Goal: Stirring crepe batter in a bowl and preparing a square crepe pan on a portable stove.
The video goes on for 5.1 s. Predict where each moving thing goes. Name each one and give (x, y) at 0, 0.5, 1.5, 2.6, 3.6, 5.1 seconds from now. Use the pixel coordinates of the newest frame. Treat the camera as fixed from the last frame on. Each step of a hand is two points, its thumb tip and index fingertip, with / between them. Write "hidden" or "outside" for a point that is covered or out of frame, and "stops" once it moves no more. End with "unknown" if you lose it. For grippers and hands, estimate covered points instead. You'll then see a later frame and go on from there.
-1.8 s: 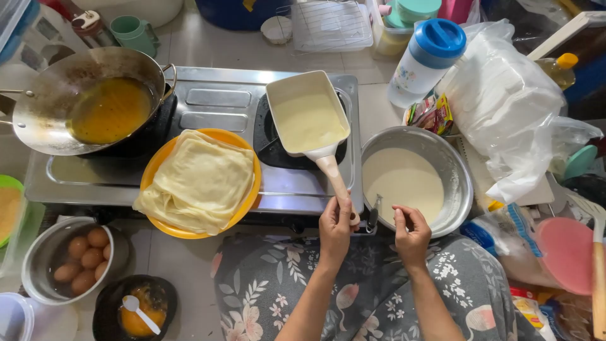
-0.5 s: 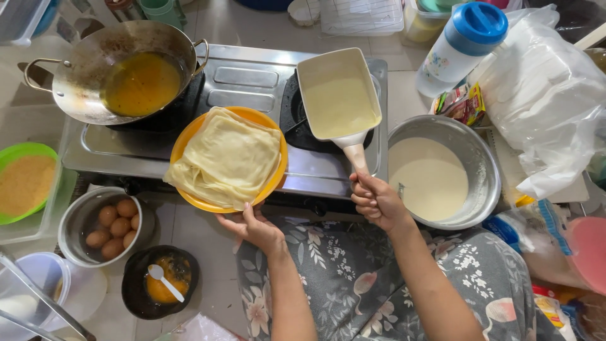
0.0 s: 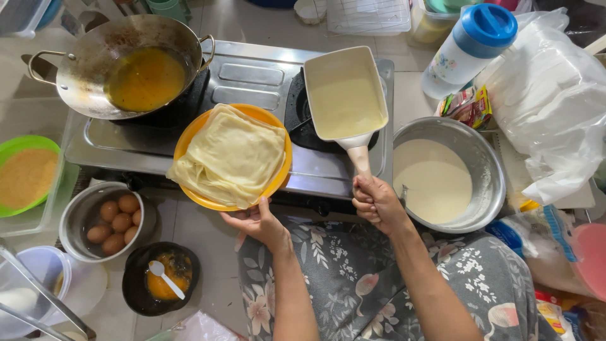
square cream crepe pan: (347, 99) (273, 86) (230, 141) (343, 93) (348, 98) (343, 107)
metal ladle with black handle: (403, 194) (403, 194) (403, 194) (403, 194) (403, 194) (471, 209)
left hand: (263, 196)/(217, 207) (270, 198)/(229, 204) (263, 207)/(248, 201) (263, 200)/(261, 195) (355, 187)/(371, 188) (377, 195)/(377, 184)
right hand: (362, 176)/(355, 183) (312, 179)/(317, 187) (315, 194)/(315, 187) (358, 166)/(351, 174) (412, 197)/(403, 187) (476, 209)/(473, 208)

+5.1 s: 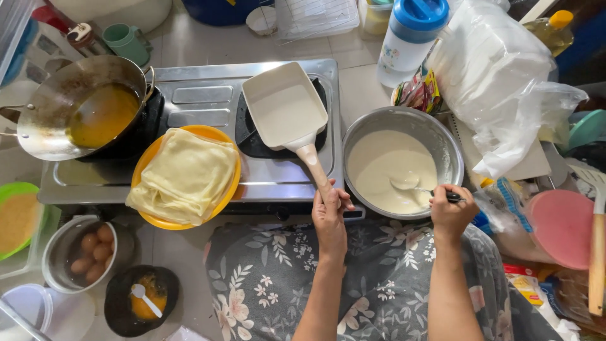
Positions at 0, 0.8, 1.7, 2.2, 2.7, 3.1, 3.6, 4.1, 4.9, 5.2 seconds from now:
metal ladle with black handle: (423, 190) (399, 175) (401, 165) (409, 165) (423, 164) (407, 163) (392, 164) (436, 174) (389, 173) (412, 155)
left hand: (332, 189)/(334, 179) (339, 193)/(340, 177) (335, 194)/(345, 190) (334, 195)/(345, 191) (335, 195)/(347, 190) (334, 195)/(346, 190) (334, 194)/(345, 188) (334, 193)/(344, 189) (333, 193)/(336, 179) (333, 193)/(334, 178)
right hand: (441, 190)/(438, 189) (412, 182)/(410, 179) (409, 181)/(408, 176) (415, 180)/(413, 175) (423, 180)/(422, 175) (414, 181)/(412, 176) (403, 175)/(404, 171) (435, 186)/(429, 183) (405, 180)/(402, 178) (417, 172)/(417, 168)

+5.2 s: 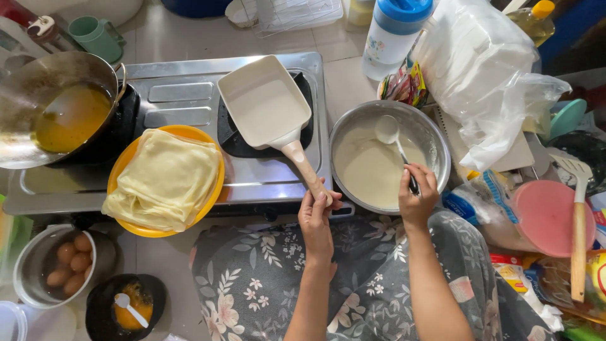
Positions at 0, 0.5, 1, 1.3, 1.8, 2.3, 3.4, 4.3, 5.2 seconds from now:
square cream crepe pan: (266, 107) (266, 107) (269, 106) (268, 106) (267, 106) (268, 106) (268, 104) (269, 103) (279, 106)
metal ladle with black handle: (401, 152) (385, 161) (402, 164) (389, 164) (387, 163) (387, 162) (388, 163) (404, 156) (414, 160)
left hand: (321, 193)/(323, 178) (319, 194)/(328, 183) (319, 195)/(330, 185) (317, 195)/(329, 186) (318, 195)/(329, 187) (319, 194)/(331, 188) (321, 192)/(330, 181) (310, 173)/(313, 162) (315, 183)/(323, 192)
right hand: (406, 169)/(405, 164) (401, 172)/(398, 169) (414, 171)/(411, 170) (406, 172)/(410, 169) (399, 171)/(404, 166) (398, 171)/(406, 165) (401, 167)/(401, 164) (423, 169)/(422, 166) (432, 173)/(431, 168)

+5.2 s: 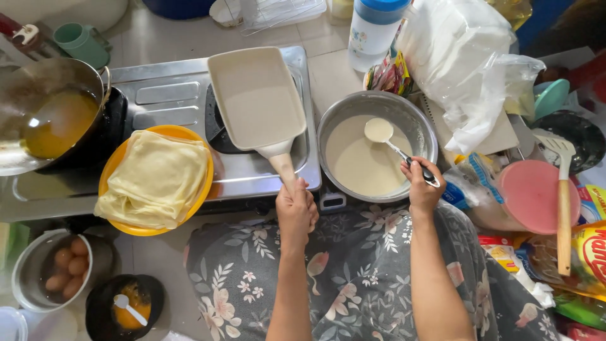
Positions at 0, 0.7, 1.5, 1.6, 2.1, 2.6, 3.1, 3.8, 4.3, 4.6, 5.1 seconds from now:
square cream crepe pan: (258, 104) (346, 128) (371, 149) (372, 151) (358, 128) (357, 122) (356, 113) (349, 115) (343, 124) (347, 127) (341, 119)
metal ladle with black handle: (398, 151) (425, 153) (412, 141) (412, 142) (417, 133) (400, 143) (383, 152) (379, 159) (401, 141) (396, 149) (415, 137)
left hand: (298, 179)/(306, 187) (359, 203)/(350, 206) (375, 213)/(377, 224) (375, 213)/(376, 224) (364, 208)/(365, 221) (361, 209)/(359, 223) (353, 205)/(358, 219) (351, 205)/(350, 220) (350, 208)/(351, 219) (352, 208)/(357, 217) (353, 204)/(353, 218)
right hand: (416, 162)/(414, 158) (451, 159)/(447, 157) (415, 166)/(411, 160) (416, 169)/(412, 163) (424, 176)/(419, 176) (411, 183)/(406, 185) (397, 192)/(396, 194) (408, 198)/(406, 196) (434, 179)/(431, 178) (424, 183)/(423, 181) (459, 174)/(456, 171)

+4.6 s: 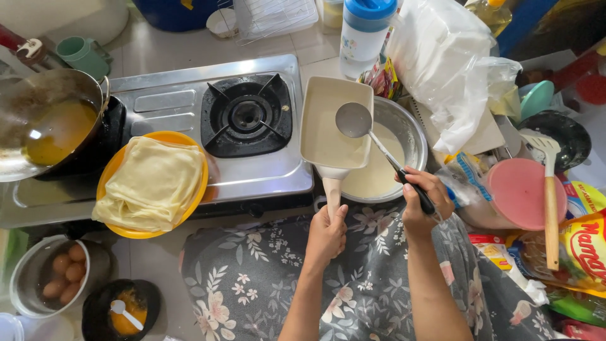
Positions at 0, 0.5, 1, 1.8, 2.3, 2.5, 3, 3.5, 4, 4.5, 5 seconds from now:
square cream crepe pan: (336, 128) (331, 121) (326, 112) (356, 123) (355, 122) (356, 122) (348, 121) (279, 111) (247, 112) stops
metal ladle with black handle: (381, 148) (401, 137) (394, 151) (381, 156) (380, 157) (380, 158) (378, 157) (374, 160) (367, 161) (366, 164) (365, 167)
left hand: (342, 206)/(347, 215) (343, 203)/(344, 217) (335, 204)/(329, 213) (328, 208)/(323, 205) (328, 208)/(323, 203) (329, 209)/(323, 202) (337, 207)/(332, 213) (306, 181)/(307, 194) (281, 164)/(286, 168) (279, 159)/(285, 163) (297, 187)/(294, 178)
right hand: (408, 180)/(407, 178) (443, 172)/(440, 169) (410, 170)/(409, 168) (389, 169)/(386, 167) (388, 170)/(386, 168) (387, 171)/(384, 169) (390, 169)/(387, 167) (392, 165)/(391, 167) (378, 166)/(381, 165) (377, 168)/(381, 165) (372, 170)/(375, 170)

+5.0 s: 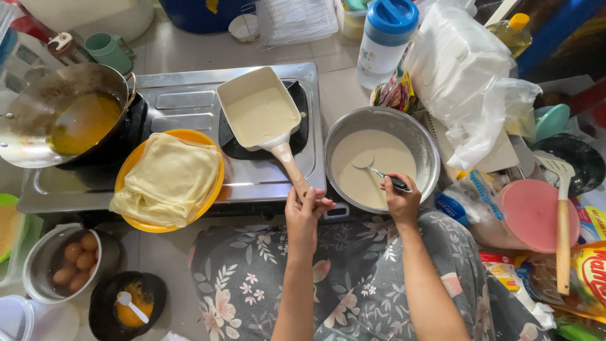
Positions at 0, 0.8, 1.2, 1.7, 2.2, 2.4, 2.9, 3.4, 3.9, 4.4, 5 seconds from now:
metal ladle with black handle: (378, 172) (373, 175) (386, 192) (371, 173) (369, 171) (368, 171) (366, 171) (366, 173) (365, 171) (396, 160) (365, 171)
left hand: (310, 187)/(308, 179) (314, 199)/(294, 180) (318, 203)/(295, 182) (319, 232)/(313, 215) (321, 228)/(322, 208) (322, 229)/(323, 209) (324, 230)/(325, 210) (325, 229)/(326, 210) (310, 213)/(310, 192) (288, 181)/(305, 164) (299, 192)/(312, 172)
right hand: (384, 176)/(387, 175) (377, 183)/(379, 182) (394, 187)/(394, 192) (378, 182)/(379, 179) (383, 179)/(382, 177) (379, 181)/(379, 177) (375, 183)/(376, 178) (375, 182)/(375, 178) (377, 184)/(375, 183) (398, 175)/(398, 171) (383, 176)/(381, 176)

